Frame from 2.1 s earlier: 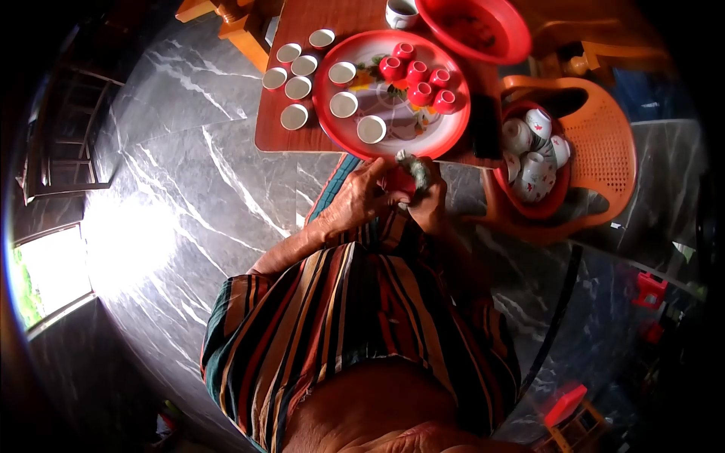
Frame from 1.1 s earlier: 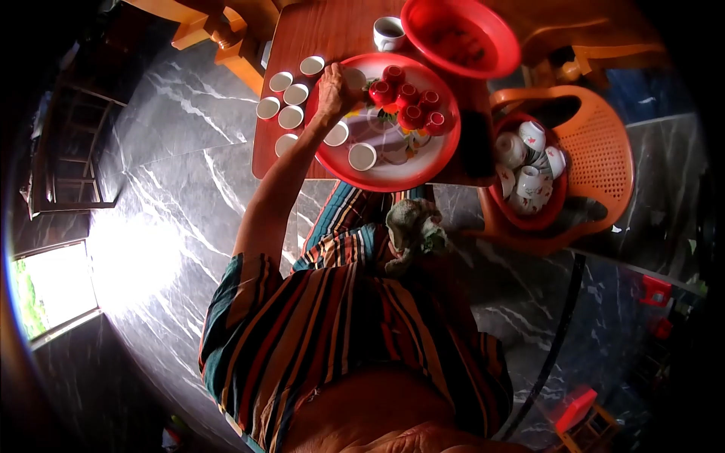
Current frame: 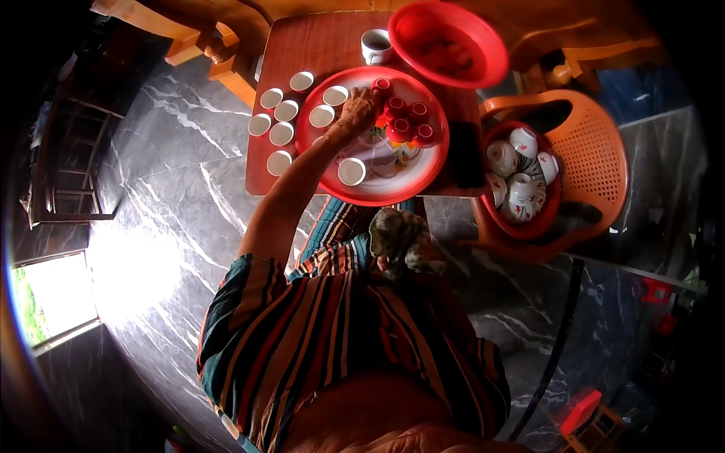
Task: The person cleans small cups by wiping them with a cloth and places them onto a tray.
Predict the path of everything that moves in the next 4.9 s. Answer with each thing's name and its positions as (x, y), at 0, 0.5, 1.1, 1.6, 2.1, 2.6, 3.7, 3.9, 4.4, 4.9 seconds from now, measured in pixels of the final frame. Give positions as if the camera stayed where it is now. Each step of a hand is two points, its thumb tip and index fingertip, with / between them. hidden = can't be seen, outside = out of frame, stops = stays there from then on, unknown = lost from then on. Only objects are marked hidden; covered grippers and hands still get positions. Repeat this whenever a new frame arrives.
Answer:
green cloth: (399, 239) (434, 203) (409, 206) (401, 257) (405, 217) (401, 260) (402, 261) (411, 221) (404, 213) (408, 235)
small red cup with white interior: (373, 102) (389, 170) (391, 215) (399, 222) (391, 232) (403, 226) (403, 225) (391, 236) (390, 224) (391, 228)
left hand: (375, 106)/(374, 95) (380, 148)/(391, 161) (393, 206)/(385, 201) (398, 239)/(390, 212) (388, 220)/(398, 206) (394, 245)/(393, 217) (393, 245)/(400, 209) (391, 232)/(381, 217) (388, 239)/(381, 209) (389, 243)/(382, 215)
right hand: (424, 245)/(402, 250) (440, 207)/(418, 198) (392, 210)/(401, 197) (398, 217)/(390, 208) (392, 219)/(392, 203) (407, 214)/(380, 224) (385, 230)/(379, 221) (397, 221)/(399, 205) (383, 219)/(389, 202) (390, 226)/(386, 215)

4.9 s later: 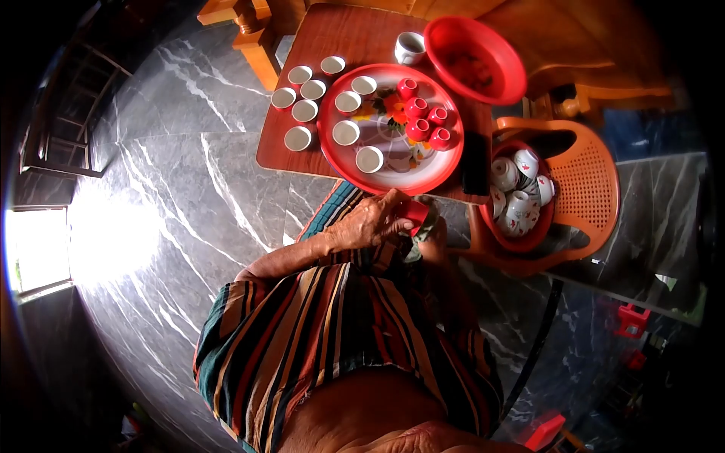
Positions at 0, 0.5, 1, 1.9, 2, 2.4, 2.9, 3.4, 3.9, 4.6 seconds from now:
green cloth: (425, 224) (420, 204) (410, 255) (404, 255) (405, 253) (422, 217) (401, 245) (430, 213) (414, 212) (400, 230)
small red cup with white interior: (412, 214) (407, 216) (418, 220) (410, 220) (409, 221) (403, 223) (402, 217) (381, 193) (395, 193) (394, 204)
left hand: (411, 227)/(405, 201) (409, 221)/(395, 204) (409, 239)/(403, 204) (406, 235)/(410, 203) (400, 237)/(414, 216) (401, 215)/(395, 211) (396, 237)/(409, 199) (388, 194)/(384, 182) (395, 209)/(394, 175) (389, 178)/(402, 195)
right hand: (409, 213)/(406, 202) (405, 204)/(406, 197) (410, 221)/(404, 211) (399, 217)/(400, 198) (405, 220)/(393, 205) (403, 217)/(411, 199) (397, 208)/(402, 194) (417, 211)/(420, 205) (401, 205)/(408, 189) (399, 224)/(398, 205)

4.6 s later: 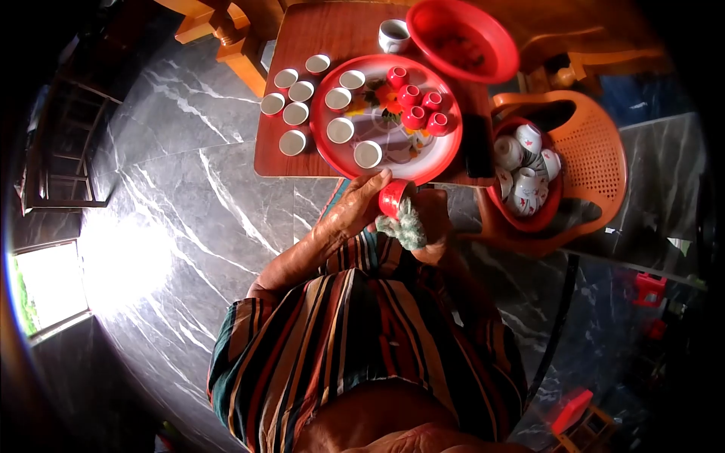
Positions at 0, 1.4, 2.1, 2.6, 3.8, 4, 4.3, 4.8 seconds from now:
green cloth: (404, 225) (405, 215) (443, 189) (434, 199) (442, 203) (440, 202) (440, 183) (439, 196)
small red cup with white interior: (395, 198) (388, 197) (408, 207) (408, 203) (423, 196) (421, 194) (417, 213) (405, 207)
left hand: (387, 172)/(403, 188) (379, 172)/(397, 184) (392, 188)/(405, 203) (396, 191)/(409, 195) (413, 199)/(414, 198) (417, 197)/(421, 199) (409, 204)/(415, 209) (390, 188)/(405, 192)
right hand: (402, 220)/(399, 199) (395, 210)/(403, 202) (442, 188)/(433, 183) (427, 197)/(431, 181) (420, 209)/(430, 183) (420, 204)/(422, 184) (434, 181)/(437, 168) (432, 197)/(436, 179)

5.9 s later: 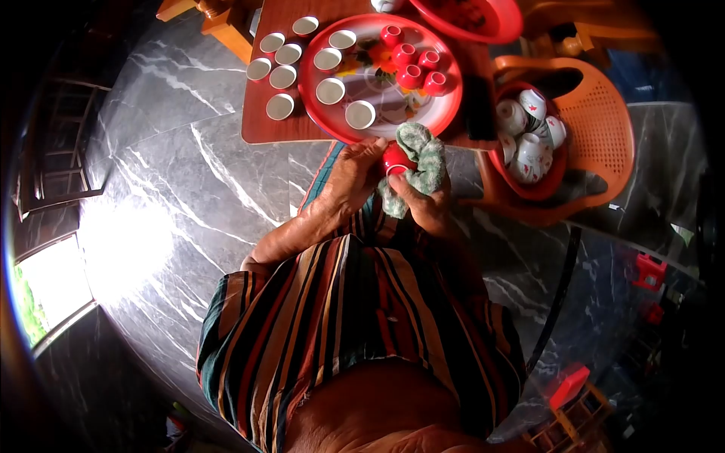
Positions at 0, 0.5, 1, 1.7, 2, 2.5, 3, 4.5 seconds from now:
green cloth: (417, 164) (430, 159) (413, 166) (403, 217) (428, 173) (403, 215) (417, 182) (419, 170)
small red cup with white interior: (398, 161) (401, 163) (402, 186) (422, 188) (405, 181) (407, 184) (399, 191) (399, 176)
left hand: (381, 140)/(396, 142) (398, 144)/(407, 142) (406, 170)/(415, 156) (407, 208)/(424, 168) (397, 168)/(395, 160) (398, 206)/(406, 162) (408, 202)/(403, 164) (401, 194)/(394, 158)
right hand: (390, 179)/(406, 138) (418, 149)/(428, 141) (403, 173)/(403, 151) (397, 203)/(400, 168) (423, 165)/(422, 162) (390, 205)/(394, 167) (401, 180)/(409, 161) (392, 194)/(395, 159)

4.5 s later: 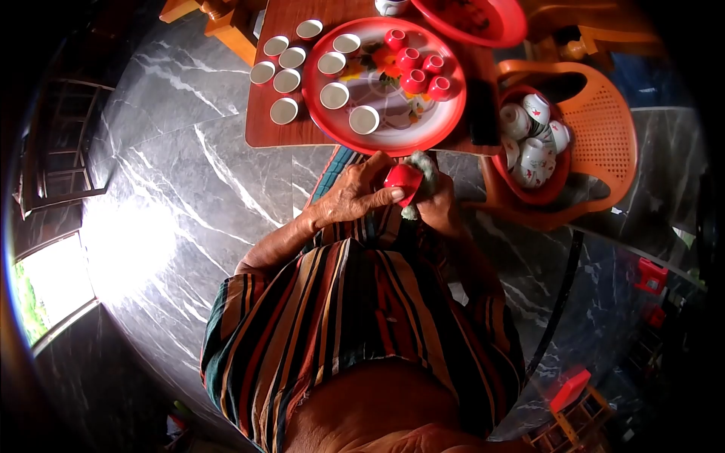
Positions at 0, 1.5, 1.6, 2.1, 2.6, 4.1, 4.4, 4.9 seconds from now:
green cloth: (423, 177) (423, 187) (428, 186) (430, 188) (431, 191) (431, 160) (405, 175) (407, 189)
small red cup with white interior: (402, 183) (383, 65) (382, 67) (379, 77) hidden (371, 79) stops
small red cup with white interior: (413, 80) (413, 80) (413, 80) (413, 80) (413, 80) (409, 164) hidden hidden
left hand: (404, 202)/(398, 166) (386, 85)/(371, 54) (387, 85)/(377, 54) (386, 92)/(373, 64) (400, 94)/(406, 66) (403, 148)/(424, 143) (383, 152)/(408, 148) (394, 171)/(405, 165)
right hand: (395, 201)/(399, 166) (423, 203)/(407, 191) (445, 192)/(416, 185) (437, 192)/(421, 194) (435, 192)/(422, 187) (421, 178)/(446, 134) (474, 116)/(482, 111) (469, 113)/(497, 96)

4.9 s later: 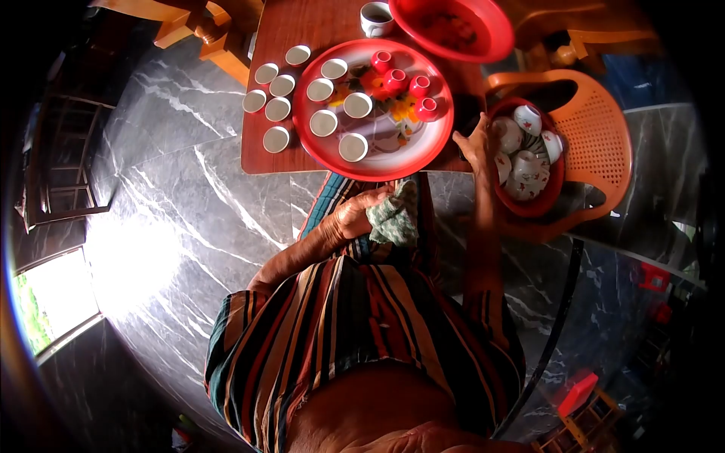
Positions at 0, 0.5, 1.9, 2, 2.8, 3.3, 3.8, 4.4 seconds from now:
green cloth: (395, 214) (396, 212) (397, 239) (405, 240) (397, 218) (404, 210) (389, 228) (390, 219)
small red cup with white interior: hidden hidden (404, 208) (407, 213) (392, 198) (393, 209) (391, 198) (382, 218)
left hand: (381, 198)/(393, 190) (381, 197)/(393, 189) (411, 223)/(411, 183) (413, 232)/(414, 191) (393, 202)/(379, 185) (391, 191)/(383, 187) (392, 202)/(379, 181) (387, 192)/(389, 194)
right hand: (457, 132)/(485, 113) (453, 127)/(485, 105) (395, 217)/(393, 199) (392, 229)/(391, 206) (386, 207)/(390, 183) (393, 210)/(395, 186) (382, 200)/(384, 191) (393, 210)/(390, 198)

